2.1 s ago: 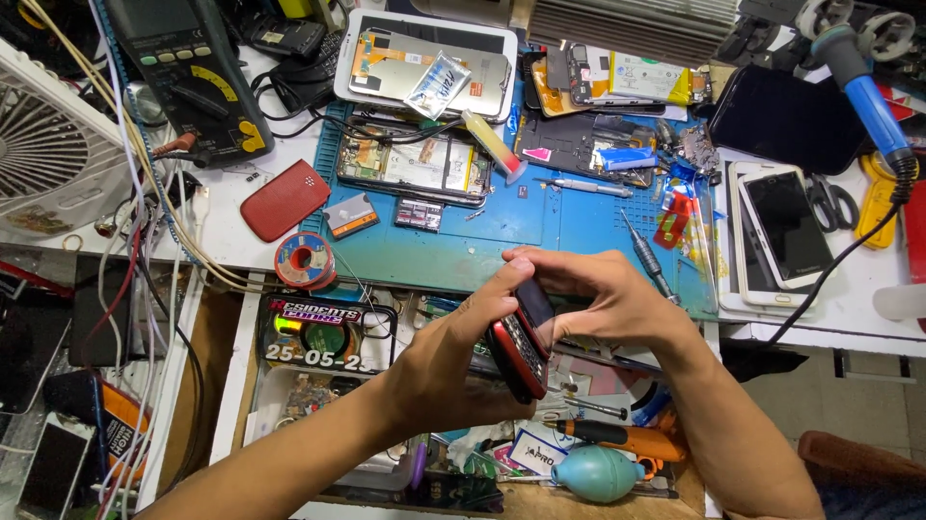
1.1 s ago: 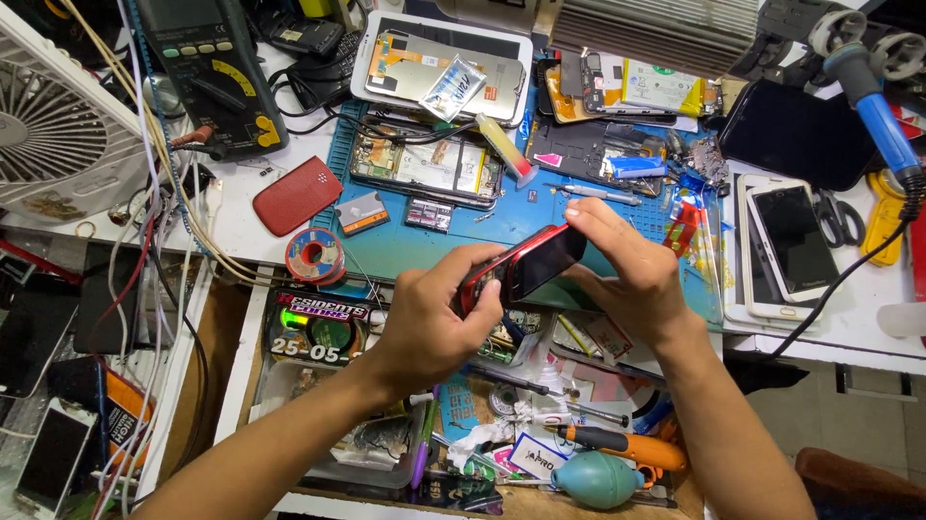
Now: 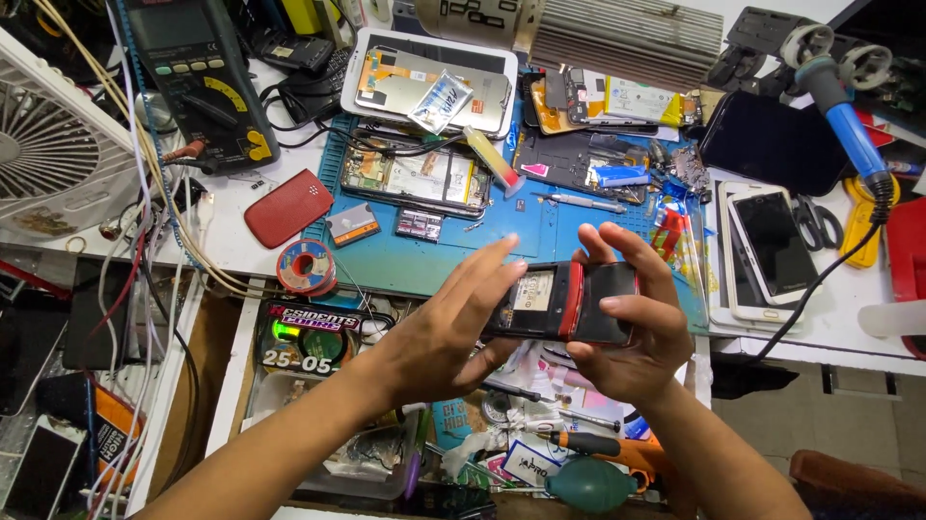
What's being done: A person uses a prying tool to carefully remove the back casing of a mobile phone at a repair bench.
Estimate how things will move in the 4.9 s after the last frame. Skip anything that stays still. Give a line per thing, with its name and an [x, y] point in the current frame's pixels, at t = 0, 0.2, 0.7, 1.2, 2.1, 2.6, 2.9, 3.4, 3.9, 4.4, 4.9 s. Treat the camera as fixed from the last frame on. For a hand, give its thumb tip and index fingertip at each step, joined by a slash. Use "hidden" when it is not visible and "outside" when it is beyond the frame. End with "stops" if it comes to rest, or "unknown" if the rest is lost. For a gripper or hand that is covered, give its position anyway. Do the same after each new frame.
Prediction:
red and black slider phone: [561, 302] [569, 295] [540, 267] [507, 300] [520, 283] [520, 290] [521, 283] [526, 283] [527, 284] [545, 309] [535, 299]
left hand: [519, 335]/[526, 265] [517, 350]/[530, 274] [491, 284]/[516, 271] [502, 294]/[512, 243] [482, 321]/[518, 294] [483, 321]/[514, 282] [492, 318]/[515, 262] [489, 313]/[514, 262] [498, 296]/[521, 253] [533, 376]/[551, 300] [527, 356]/[526, 270]
right hand: [558, 348]/[608, 305] [590, 331]/[630, 275] [555, 267]/[577, 213] [467, 372]/[524, 221] [471, 331]/[527, 235] [472, 339]/[521, 244] [480, 337]/[538, 228] [486, 328]/[526, 239] [481, 347]/[549, 225] [522, 383]/[601, 308] [532, 347]/[577, 286]

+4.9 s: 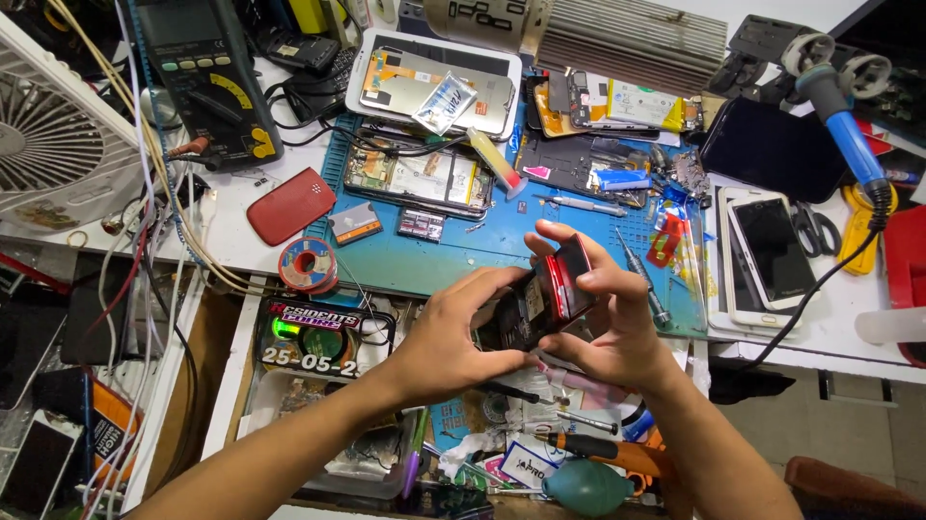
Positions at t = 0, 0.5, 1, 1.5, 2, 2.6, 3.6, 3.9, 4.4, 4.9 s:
red and black slider phone: [538, 300] [520, 284] [499, 301] [509, 323] [507, 329] [514, 324] [494, 308] [496, 307] [497, 307] [495, 315]
left hand: [529, 357]/[529, 272] [525, 341]/[495, 271] [486, 289]/[513, 231] [518, 332]/[531, 270] [519, 343]/[539, 287] [521, 349]/[533, 280] [488, 280]/[531, 323] [490, 277]/[521, 330] [493, 285]/[508, 340] [495, 296]/[507, 347]
right hand: [535, 348]/[581, 288] [549, 315]/[569, 250] [525, 284]/[538, 253] [520, 300]/[521, 279] [520, 303]/[526, 292] [526, 306]/[537, 300] [532, 289]/[529, 273] [534, 282]/[524, 275] [534, 283]/[524, 281] [529, 295]/[519, 292]

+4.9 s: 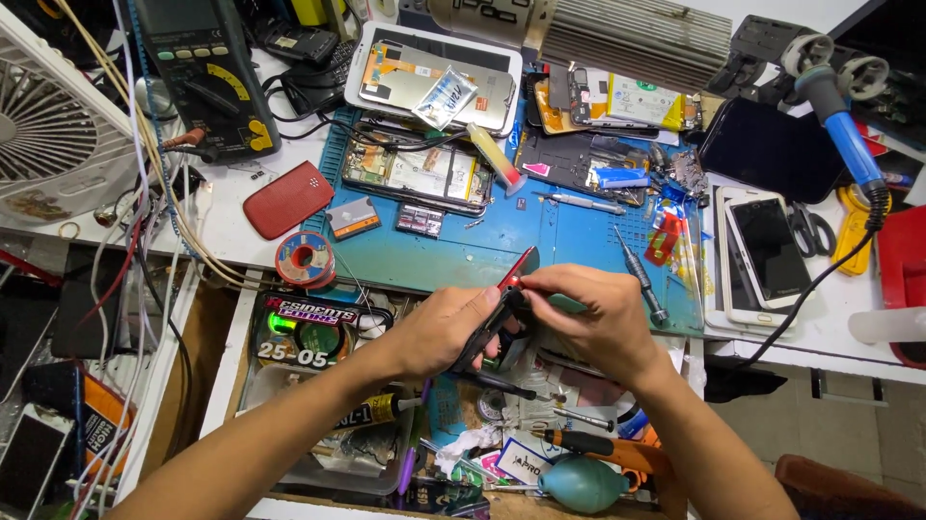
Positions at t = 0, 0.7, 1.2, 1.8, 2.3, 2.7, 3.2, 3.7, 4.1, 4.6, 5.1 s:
red and black slider phone: [495, 311] [514, 324] [490, 273] [491, 263] [498, 253] [512, 264] [528, 264] [510, 266] [513, 262] [498, 244] [496, 247]
left hand: [496, 291]/[507, 343] [528, 337]/[530, 271] [498, 276]/[488, 226] [504, 287]/[491, 221] [516, 289]/[498, 206] [525, 286]/[515, 203] [532, 303]/[514, 192] [512, 301]/[504, 190] [516, 298]/[508, 190] [505, 279]/[491, 199] [507, 281]/[495, 207]
right hand: [529, 291]/[519, 287] [558, 270]/[543, 273] [507, 326]/[494, 278] [510, 342]/[501, 273] [511, 335]/[506, 268] [515, 331]/[515, 269] [527, 352]/[531, 277] [526, 350]/[524, 280] [518, 346]/[524, 276] [502, 310]/[501, 248] [508, 305]/[494, 248]

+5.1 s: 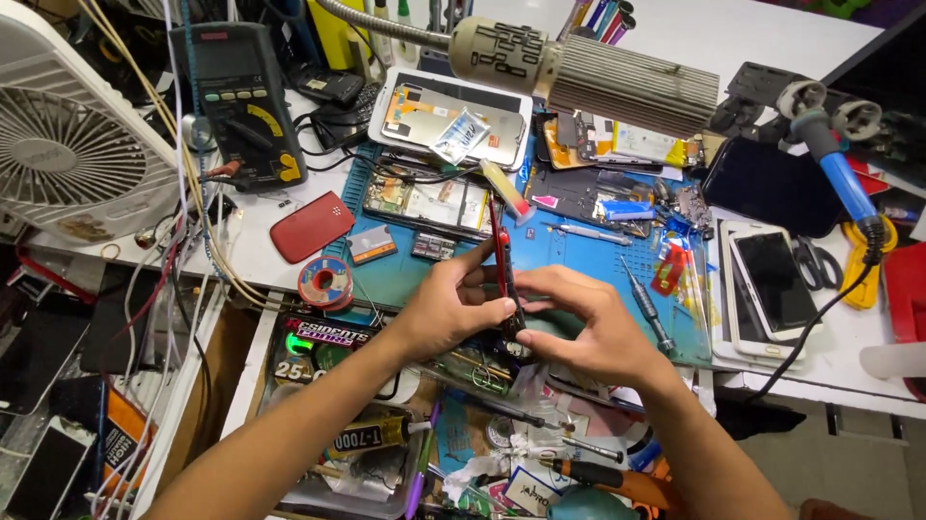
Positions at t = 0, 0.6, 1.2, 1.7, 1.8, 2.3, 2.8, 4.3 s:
red and black slider phone: [506, 279] [496, 272] [489, 283] [505, 295] stops
left hand: [516, 311]/[506, 240] [480, 302]/[506, 250] [463, 258]/[518, 279] [517, 328]/[508, 240] [518, 334]/[501, 239] [521, 332]/[500, 240] [520, 330]/[500, 241] [503, 314]/[510, 250]
right hand: [517, 335]/[504, 280] [512, 276]/[510, 259] [517, 272]/[522, 258] [517, 281]/[518, 256] [514, 284]/[513, 264] [515, 283]/[513, 264] [515, 281]/[510, 264] [518, 295]/[520, 287]

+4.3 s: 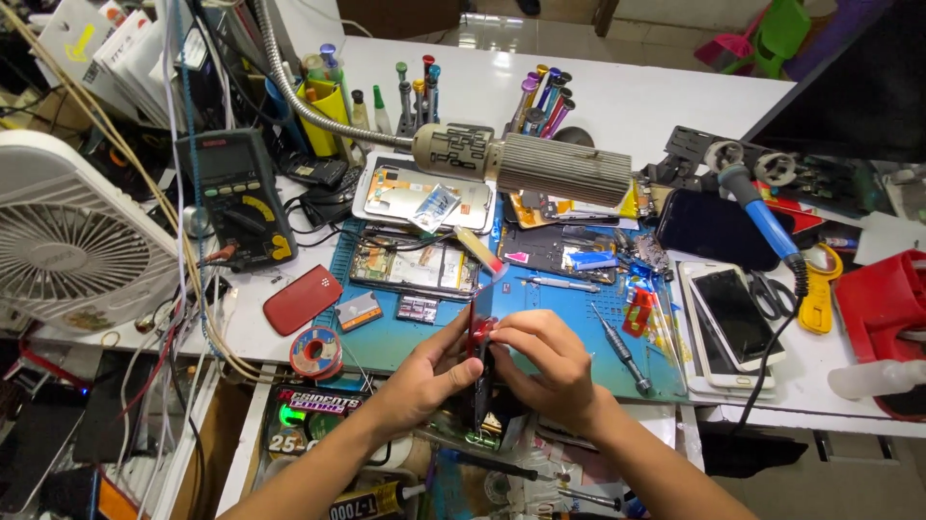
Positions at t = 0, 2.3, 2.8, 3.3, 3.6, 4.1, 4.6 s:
red and black slider phone: [482, 352] hidden [407, 364] [461, 339] [471, 343] [487, 352] [484, 349]

